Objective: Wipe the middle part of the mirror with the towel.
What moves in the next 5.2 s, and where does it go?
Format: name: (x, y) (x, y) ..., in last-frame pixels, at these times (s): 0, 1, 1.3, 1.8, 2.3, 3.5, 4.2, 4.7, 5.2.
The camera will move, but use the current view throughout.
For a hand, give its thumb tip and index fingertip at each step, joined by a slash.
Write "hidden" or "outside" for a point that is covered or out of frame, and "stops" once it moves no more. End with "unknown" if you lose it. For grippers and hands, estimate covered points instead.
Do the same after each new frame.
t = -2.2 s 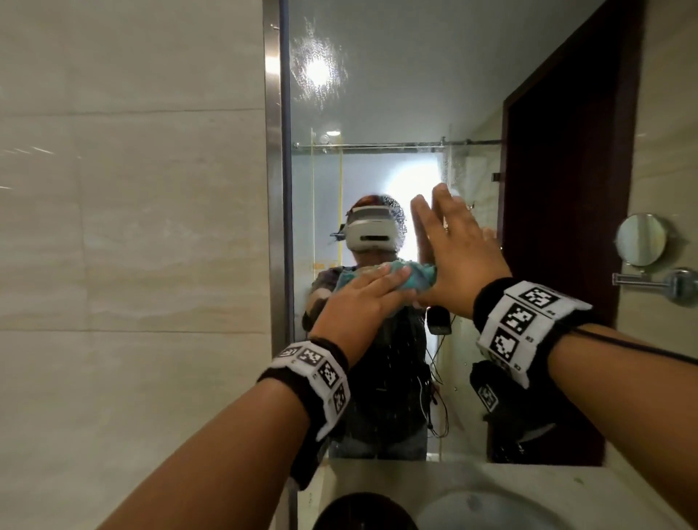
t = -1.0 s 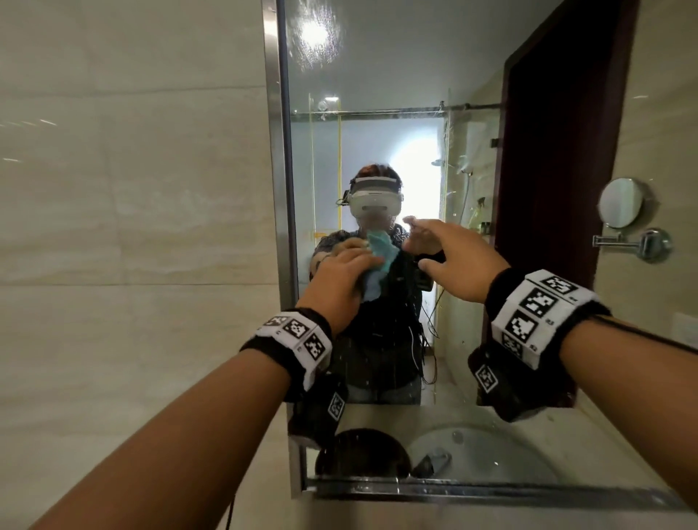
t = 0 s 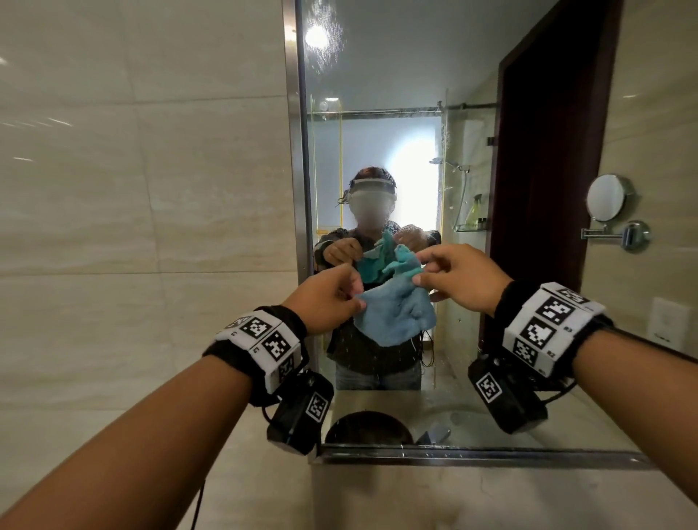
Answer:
blue microfiber towel: (395, 304) (402, 294) (390, 296) (386, 285) (392, 218) (380, 205) (390, 181) (374, 237) (411, 193)
left hand: (369, 298)/(364, 288) (402, 313)/(392, 258) (395, 291)/(376, 285) (381, 285)/(380, 260) (387, 228)/(381, 207) (365, 237)/(357, 169) (365, 241)/(355, 169) (367, 240)/(356, 169) (363, 255)/(356, 171)
right hand: (411, 278)/(404, 264) (409, 270)/(406, 256) (395, 275)/(390, 256) (389, 280)/(395, 281) (404, 212)/(402, 203) (381, 225)/(377, 201) (390, 197)/(386, 177) (384, 266)/(370, 245) (418, 213)/(407, 192)

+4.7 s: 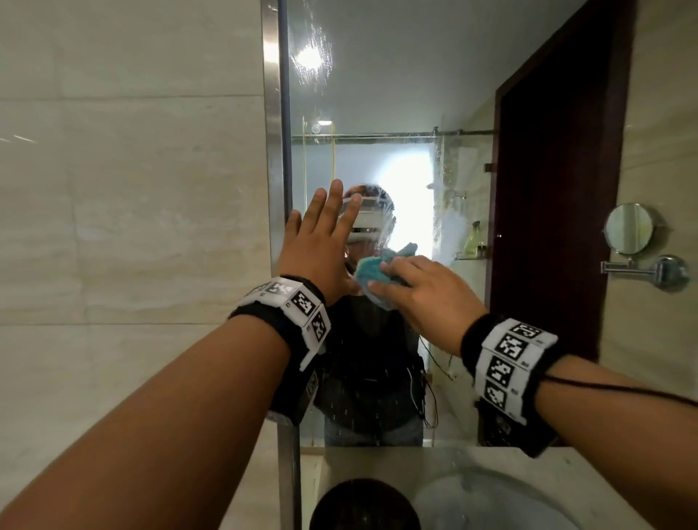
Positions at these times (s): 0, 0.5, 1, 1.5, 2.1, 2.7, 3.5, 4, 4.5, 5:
blue microfiber towel: (380, 281) (429, 223) (460, 242) (372, 322) (379, 224) (372, 294) (389, 289) (372, 326) (376, 334) (376, 333)
left hand: (370, 285)/(356, 192) (364, 304)/(356, 194) (364, 304)/(356, 194) (342, 358)/(341, 263) (344, 364)/(335, 265) stops
right hand: (393, 321)/(373, 292) (438, 250)/(423, 222) (458, 272)/(450, 242) (405, 362)/(370, 331) (389, 248)/(371, 219) (378, 320)/(369, 293) (396, 307)/(389, 286) (388, 362)/(370, 337) (400, 366)/(375, 342) (393, 346)/(373, 326)

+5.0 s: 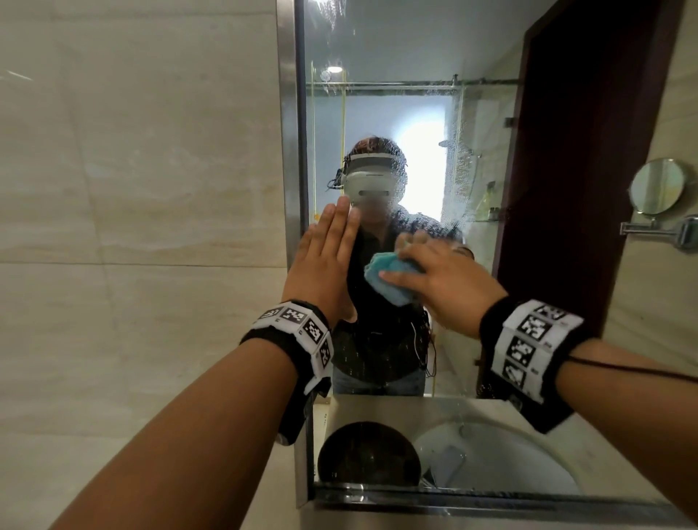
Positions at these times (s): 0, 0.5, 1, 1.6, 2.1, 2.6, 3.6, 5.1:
blue microfiber towel: (390, 278) (410, 221) (385, 306) (417, 239) (389, 311) (398, 285) (421, 254) (420, 346)
left hand: (357, 308)/(352, 207) (358, 309)/(352, 207) (359, 312)/(351, 208) (358, 313)/(352, 209) (359, 310)/(352, 209) (358, 315)/(352, 209) (367, 348)/(364, 246) (363, 341)/(363, 248)
right hand: (407, 290)/(387, 271) (420, 259)/(399, 227) (404, 341)/(381, 311) (421, 263)/(409, 234) (403, 346)/(383, 318) (419, 324)/(392, 289) (426, 288)/(408, 257) (437, 378)/(403, 347)

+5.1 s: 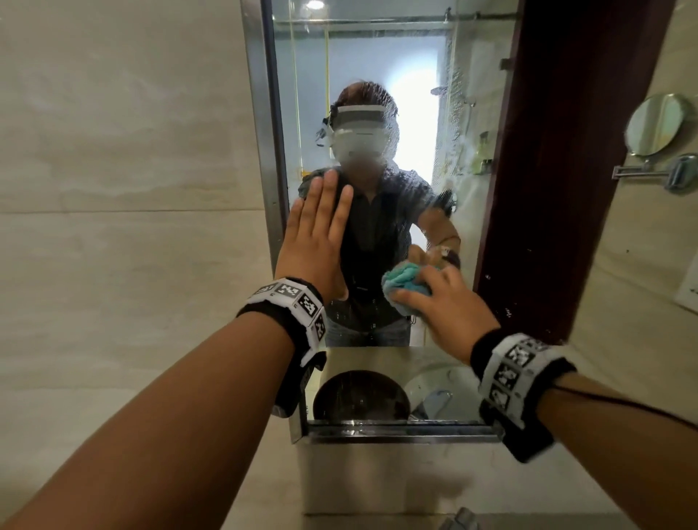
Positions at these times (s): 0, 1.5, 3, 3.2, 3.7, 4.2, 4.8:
blue microfiber towel: (406, 287) (375, 317) (373, 319) (385, 325) (377, 345) (385, 368) (391, 357)
left hand: (348, 285)/(344, 185) (338, 315)/(325, 227) (335, 307)/(327, 229) (341, 309)/(330, 228) (341, 346)/(327, 273) stops
right hand: (423, 318)/(389, 289) (394, 353)/(360, 325) (390, 356)/(366, 330) (408, 359)/(377, 331) (396, 375)/(370, 357) (410, 401)/(376, 381) (415, 389)/(385, 366)

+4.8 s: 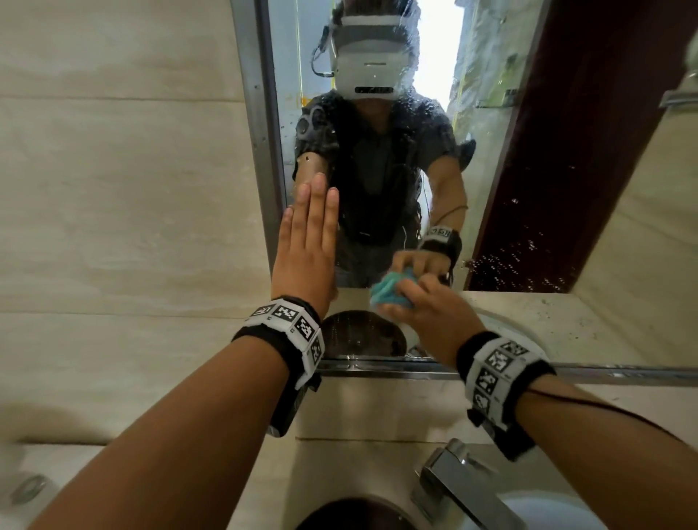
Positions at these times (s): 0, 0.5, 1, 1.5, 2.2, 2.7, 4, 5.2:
blue microfiber towel: (393, 292) (404, 310) (382, 318) (383, 338) (390, 273) (378, 261) (319, 191) (309, 88)
left hand: (337, 273)/(326, 191) (343, 280)/(329, 193) (343, 284)/(327, 194) (338, 277)/(323, 194) (393, 298)/(390, 249) (371, 281)/(364, 259) (319, 222)/(350, 166) (311, 134)/(333, 107)
right hand: (417, 325)/(386, 300) (425, 345)/(397, 312) (403, 354)/(374, 330) (399, 376)/(369, 351) (403, 296)/(400, 264) (387, 263)/(387, 244) (404, 238)/(389, 161) (405, 233)/(389, 159)

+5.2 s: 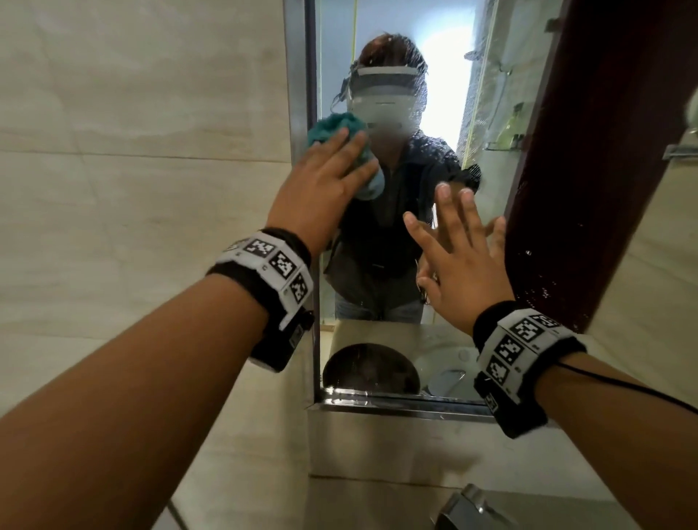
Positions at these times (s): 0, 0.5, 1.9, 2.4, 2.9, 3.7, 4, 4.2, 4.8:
blue microfiber towel: (346, 154) (347, 249) (348, 329) (351, 317) (352, 297) (359, 344) (376, 335) (360, 375) (344, 377)
left hand: (345, 193)/(364, 169) (329, 292)/(366, 253) (330, 371)/(366, 332) (334, 361)/(371, 320) (339, 339)/(372, 295) (353, 372)/(390, 351) (370, 375)/(402, 346) (351, 410)/(390, 384) (326, 421)/(361, 389)
right hand: (425, 278)/(412, 213) (425, 278)/(411, 215) (412, 335)/(409, 269) (411, 340)/(408, 271) (404, 352)/(411, 289) (420, 366)/(409, 312) (417, 367)/(410, 313) (417, 372)/(410, 313) (415, 377)/(409, 315)

